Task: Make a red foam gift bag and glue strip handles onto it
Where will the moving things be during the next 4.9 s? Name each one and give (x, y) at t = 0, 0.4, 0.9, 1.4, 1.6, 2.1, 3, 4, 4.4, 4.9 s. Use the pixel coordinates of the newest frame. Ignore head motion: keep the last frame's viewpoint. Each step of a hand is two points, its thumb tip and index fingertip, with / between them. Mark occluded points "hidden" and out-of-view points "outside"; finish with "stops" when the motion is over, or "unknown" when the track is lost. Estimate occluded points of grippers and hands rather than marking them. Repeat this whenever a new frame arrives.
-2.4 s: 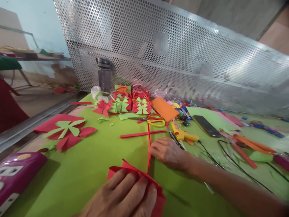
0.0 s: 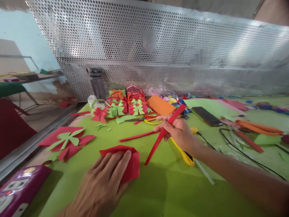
red foam gift bag: (123, 163) (125, 164) (122, 161) (116, 153) (115, 155) (114, 154) (118, 157) (117, 157) (118, 159) (107, 159)
red foam handle strip: (163, 132) (160, 137) (172, 143) (173, 157) (152, 148) (145, 142) (146, 141) (146, 139) (146, 139) (152, 150)
left hand: (127, 172)/(130, 153) (125, 173)/(132, 154) (125, 171)/(130, 153) (118, 163)/(124, 145) (117, 163)/(123, 145) (120, 163)/(123, 145) (121, 170)/(126, 150) (123, 172)/(128, 152) (129, 171)/(129, 154) (143, 158)/(140, 175)
right hand: (160, 120)/(156, 119) (158, 127)/(156, 124) (163, 134)/(159, 134) (159, 151)/(154, 158) (150, 144)/(150, 150) (137, 140)/(138, 143) (147, 141)/(147, 142) (149, 141)/(149, 143) (150, 138)/(148, 140) (151, 145)/(150, 151)

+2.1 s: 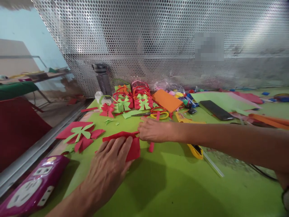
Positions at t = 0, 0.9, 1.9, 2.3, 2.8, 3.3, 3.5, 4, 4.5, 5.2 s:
red foam gift bag: (123, 146) (126, 149) (126, 150) (127, 151) (118, 151) stops
red foam handle strip: (154, 136) (153, 134) (154, 132) (154, 132) (160, 138) (155, 130) (158, 126) (174, 125) (172, 125) (156, 124)
left hand: (129, 154)/(132, 138) (131, 161)/(134, 143) (133, 163)/(136, 145) (138, 162)/(138, 147) (153, 150)/(150, 166) (154, 140)/(159, 149) (155, 141)/(162, 152) (166, 143)/(161, 151) (165, 140)/(161, 145) (158, 137)/(155, 142)
right hand: (144, 133)/(145, 137) (154, 135)/(154, 136) (156, 135)/(156, 136) (157, 132)/(155, 134) (159, 138)/(158, 144) (174, 123)/(168, 126) (164, 133)/(171, 144) (164, 135)/(168, 143) (169, 134)/(174, 140) (192, 122)/(189, 117)

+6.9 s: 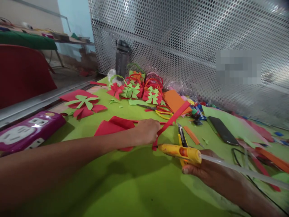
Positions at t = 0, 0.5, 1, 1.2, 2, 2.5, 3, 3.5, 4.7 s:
red foam gift bag: (115, 130) (115, 130) (115, 130) (115, 130) (115, 130) (115, 130) (115, 130) (127, 139) (146, 123)
red foam handle strip: (168, 124) (168, 124) (168, 124) (168, 124) (166, 114) (165, 110) (167, 112) (182, 109) (220, 120)
yellow hot glue gun: (182, 153) (183, 154) (183, 155) (181, 154) (207, 128) (199, 136) (205, 140) stops
left hand: (155, 135)/(155, 134) (155, 135)/(154, 135) (154, 135)/(155, 134) (155, 135)/(155, 134) (157, 128)/(154, 132) (162, 128)/(156, 130) (158, 130)/(155, 134) (132, 142)/(136, 130) (140, 131)/(148, 110)
right hand: (182, 165)/(181, 165) (181, 166)/(183, 167) (183, 170)/(182, 168) (181, 169)/(181, 167) (208, 137)/(212, 123) (208, 143)/(202, 129) (159, 139)/(161, 142) (160, 127)/(160, 131) (177, 119)/(170, 127)

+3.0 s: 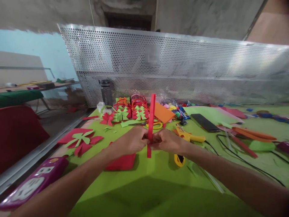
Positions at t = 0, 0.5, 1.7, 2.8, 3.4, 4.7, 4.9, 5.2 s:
red foam gift bag: (121, 159) (125, 157) (135, 139) (140, 134) (141, 134) (144, 141) stops
red foam handle strip: (151, 125) (161, 119) (182, 120) (194, 125) (189, 121) (187, 119) (186, 120) (192, 124)
left hand: (148, 142)/(146, 145) (131, 158)/(132, 148) (134, 147)/(136, 129) (141, 143)/(142, 128) (142, 143)/(145, 130) (144, 137)/(147, 139) (144, 137)/(144, 145) (144, 139)/(142, 147)
right hand: (151, 149)/(154, 151) (149, 138)/(151, 141) (156, 129)/(154, 137) (156, 130)/(161, 141) (151, 132)/(156, 145) (151, 134)/(157, 152) stops

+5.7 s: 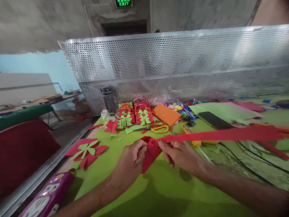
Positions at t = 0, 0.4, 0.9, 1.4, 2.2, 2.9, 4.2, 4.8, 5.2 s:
red foam gift bag: (150, 152) (150, 152) (151, 153) (150, 154) (150, 159) (148, 153) (149, 153) (145, 150) (144, 150)
red foam handle strip: (212, 136) (196, 120) (211, 134) (185, 116) (211, 169) (159, 178) (151, 182) stops
left hand: (147, 146)/(147, 155) (148, 147)/(148, 156) (149, 147)/(148, 156) (148, 147)/(149, 156) (150, 148)/(150, 158) (147, 146)/(149, 153) (151, 150)/(152, 159) (150, 154)/(154, 159) (151, 154)/(154, 158)
right hand: (158, 142)/(168, 162) (157, 142)/(166, 161) (158, 141)/(168, 165) (156, 149)/(160, 157) (159, 148)/(157, 150) (158, 147)/(152, 150) (158, 152)/(157, 159) (159, 155)/(166, 162) (157, 153)/(161, 161)

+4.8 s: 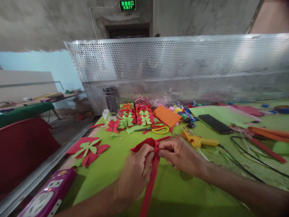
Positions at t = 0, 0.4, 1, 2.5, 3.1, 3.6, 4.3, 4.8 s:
red foam gift bag: (147, 149) (146, 149) (148, 149) (149, 149) (145, 140) (142, 134) stops
red foam handle strip: (151, 180) (153, 180) (153, 178) (154, 173) (151, 166) (153, 156) (154, 153) (157, 156)
left hand: (152, 153)/(156, 158) (153, 153)/(156, 157) (150, 153)/(150, 161) (148, 150)/(146, 160) (144, 140)/(142, 148) (139, 135)/(137, 141) (141, 136)/(137, 140) (142, 136)/(139, 141)
right hand: (161, 154)/(167, 161) (159, 152)/(163, 160) (158, 150)/(165, 160) (159, 136)/(159, 139) (148, 162)/(161, 169) (150, 170)/(161, 173) (149, 160)/(157, 171) (155, 144)/(160, 161)

